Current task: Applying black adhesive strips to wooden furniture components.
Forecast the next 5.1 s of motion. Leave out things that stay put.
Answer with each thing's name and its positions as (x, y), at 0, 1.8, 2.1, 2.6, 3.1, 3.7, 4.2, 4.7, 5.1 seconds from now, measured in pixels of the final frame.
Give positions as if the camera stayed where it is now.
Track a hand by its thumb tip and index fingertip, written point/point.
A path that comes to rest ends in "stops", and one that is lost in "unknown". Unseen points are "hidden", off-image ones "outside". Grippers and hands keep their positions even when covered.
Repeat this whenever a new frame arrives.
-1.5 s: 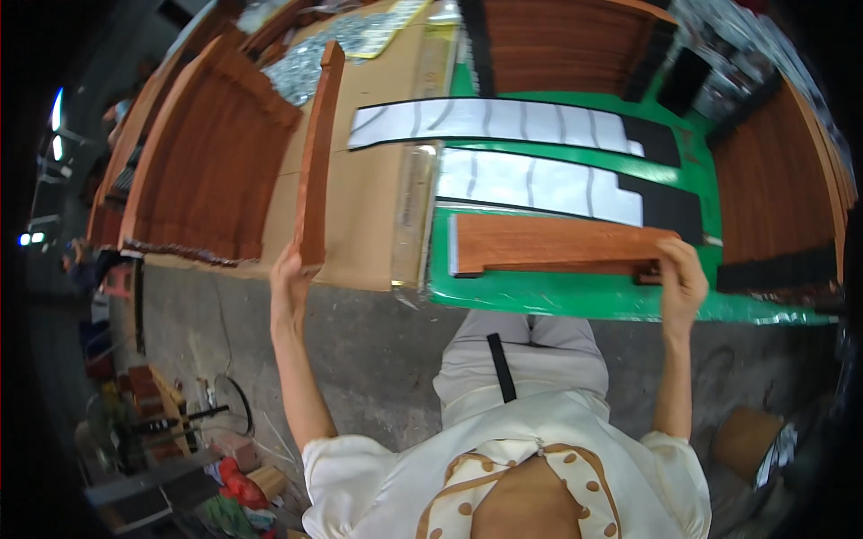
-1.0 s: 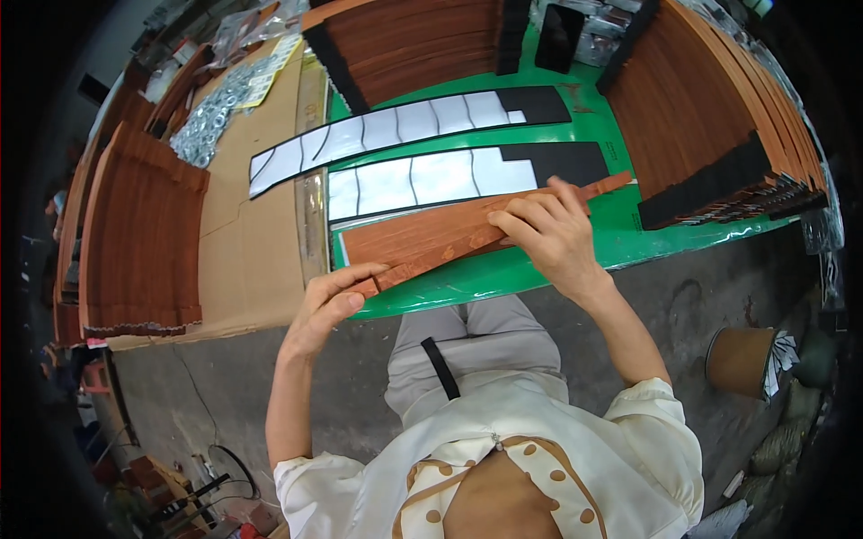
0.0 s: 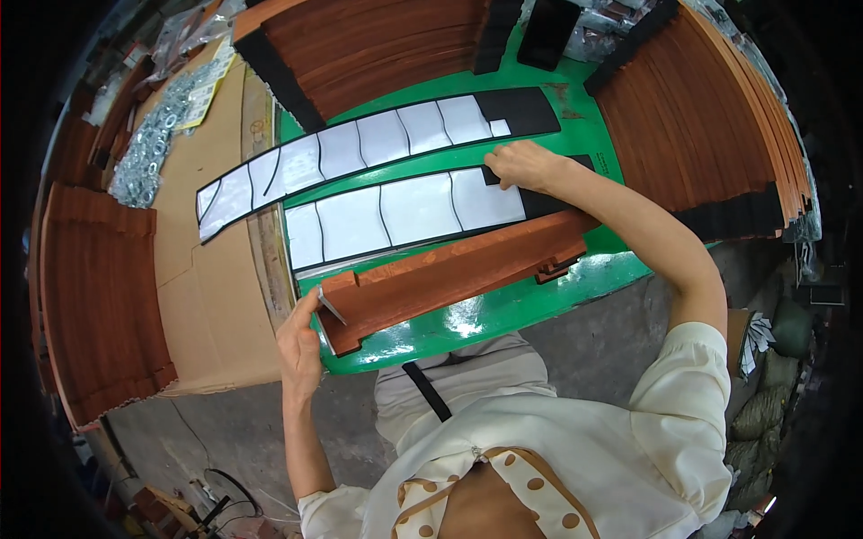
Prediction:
reddish wooden slat: (458, 251) (535, 342) (512, 353) (483, 323) (489, 308) (462, 269) (462, 274) (459, 269) (454, 264)
black adhesive strip: (494, 175) (596, 146) (631, 188) (678, 244) (561, 317) (524, 290) (593, 282) (595, 238) (572, 237)
left hand: (308, 328)/(318, 293) (504, 395)/(518, 361) (491, 378)/(493, 353) (452, 363)/(442, 319) (461, 368)/(462, 304) (418, 297)/(434, 264) (508, 276)/(519, 245) (555, 258)/(554, 231) (553, 252)/(546, 235)
right hand: (505, 185)/(503, 168) (596, 152)/(583, 149) (634, 193)/(627, 194) (682, 253)/(664, 229) (560, 327)/(545, 309) (532, 304)/(512, 285) (594, 295)/(581, 276) (601, 251)/(601, 230) (586, 243)/(581, 226)

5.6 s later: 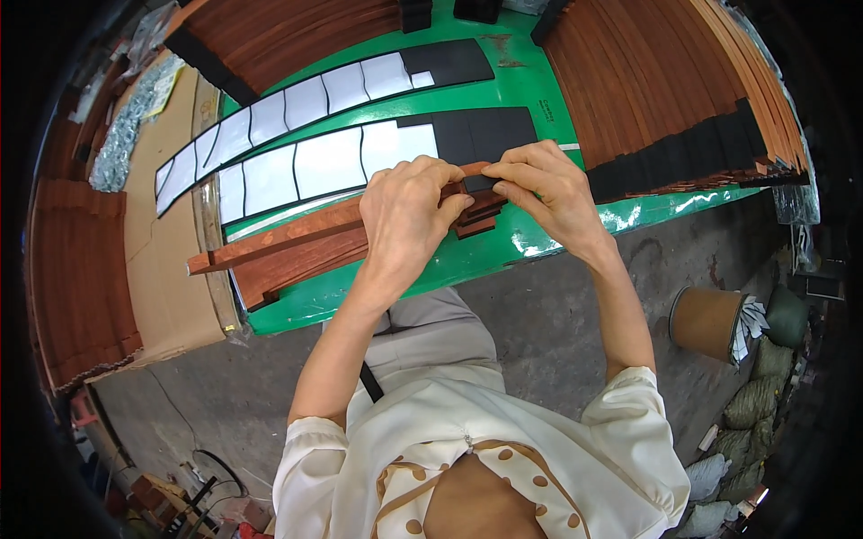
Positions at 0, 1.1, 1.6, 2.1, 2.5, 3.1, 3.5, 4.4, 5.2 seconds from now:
reddish wooden slat: (344, 214) (343, 217) (346, 216) (353, 223) (348, 216) (347, 234) (344, 231) (272, 243) (272, 243)
black adhesive strip: (479, 183) (480, 188) (485, 183) (502, 202) (515, 182) (495, 190) (496, 183) (470, 178) (470, 178)
black adhesive strip: hidden hidden hidden hidden hidden (427, 69) (428, 70) (252, 351) (262, 353)
left hand: (464, 200)/(453, 180) (462, 199)/(457, 182) (460, 198)/(457, 179) (458, 212)/(484, 191) (457, 219)/(483, 181) (236, 293)/(204, 264) (238, 292)/(208, 269) (253, 361)/(249, 350) (264, 364)/(232, 345)

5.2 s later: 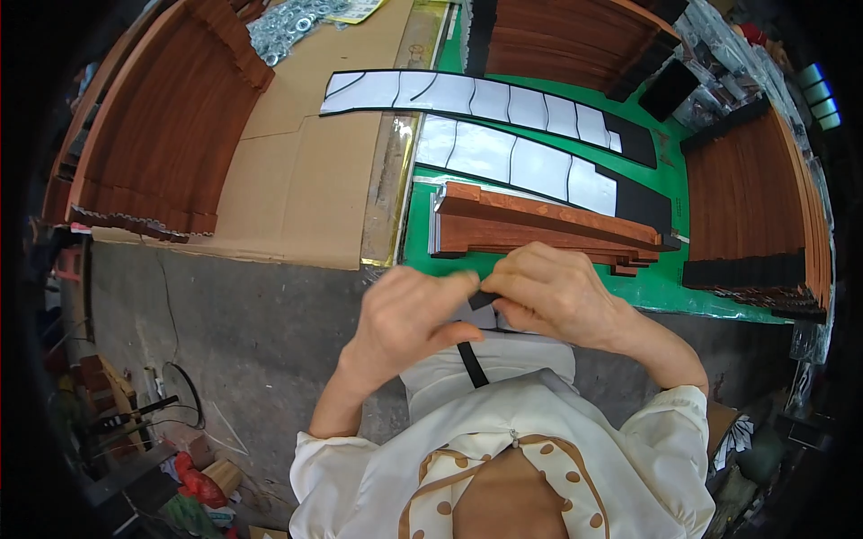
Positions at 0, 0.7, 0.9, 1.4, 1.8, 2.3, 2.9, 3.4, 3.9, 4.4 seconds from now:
black adhesive strip: (483, 298) (472, 198) (466, 200) (465, 200) (463, 200) (464, 202) (468, 200) (438, 198) (443, 201) hidden
left hand: (466, 310)/(462, 277) (456, 217)/(451, 194) (456, 218)/(452, 194) (456, 219)/(451, 194) (455, 217)/(452, 193) (457, 218)/(451, 194) (450, 212)/(458, 193) (427, 217)/(451, 197) (413, 196)/(418, 194) (419, 233)/(406, 204)
right hand: (505, 303)/(494, 283) (486, 214)/(477, 192) (480, 214)/(472, 195) (480, 214)/(472, 195) (480, 215)/(470, 194) (484, 214)/(476, 191) (482, 213)/(482, 191) (481, 219)/(481, 198) (671, 237)/(667, 239) (656, 257)/(655, 245)

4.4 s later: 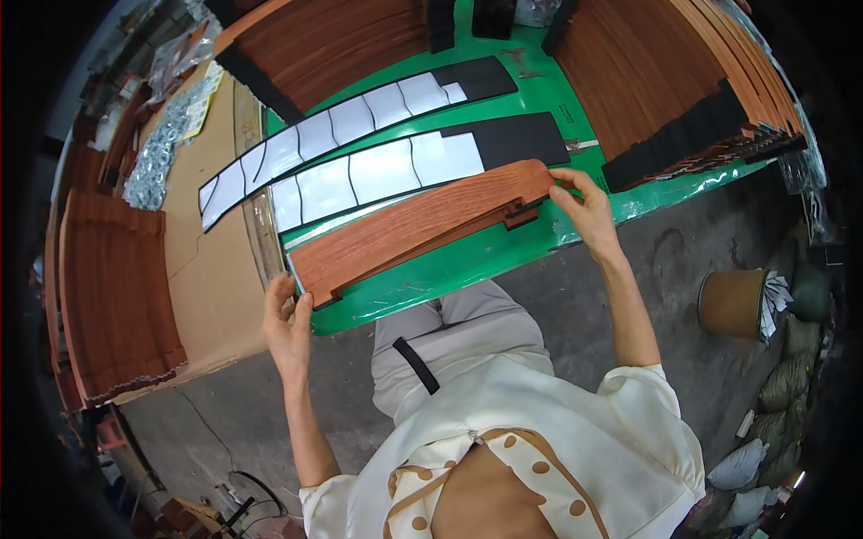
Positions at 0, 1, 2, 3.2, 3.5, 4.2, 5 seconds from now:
reddish wooden slat: (418, 222) (440, 208) hidden (361, 148) outside outside outside
stack of reddish wooden slats: (425, 239) (443, 240) (431, 230) (368, 159) outside outside outside
left hand: (304, 294)/(286, 274) (334, 312)/(281, 253) (355, 304)/(291, 234) (242, 246)/(237, 200) (170, 26)/(185, 40) (209, 5)/(220, 36) (200, 6)/(221, 22)
right hand: (555, 185)/(553, 171) (583, 240)/(565, 165) (561, 238)/(554, 159) (563, 151)/(553, 83) outside outside outside

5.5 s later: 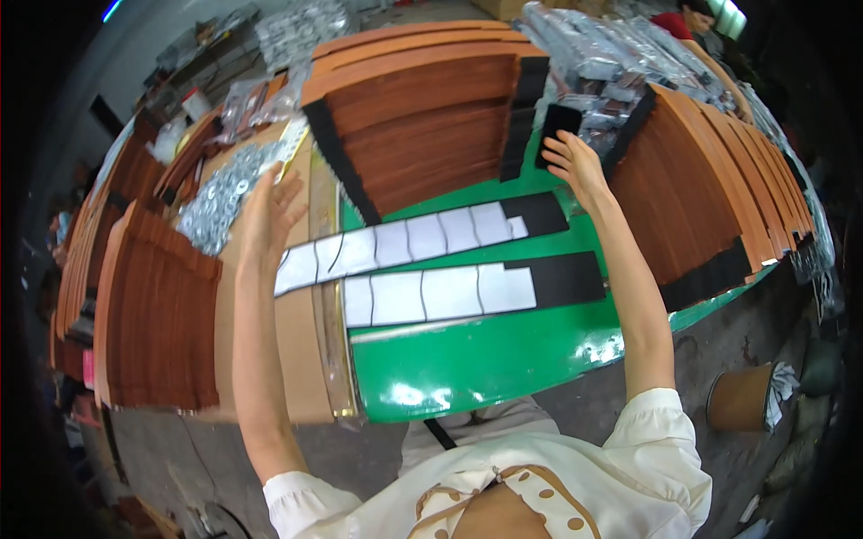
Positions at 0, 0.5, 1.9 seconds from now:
left hand: (270, 170)/(283, 167) (250, 385)/(244, 373) (103, 345)/(97, 327)
right hand: (571, 136)/(560, 135) (523, 320)/(522, 327) (471, 354)/(469, 361)

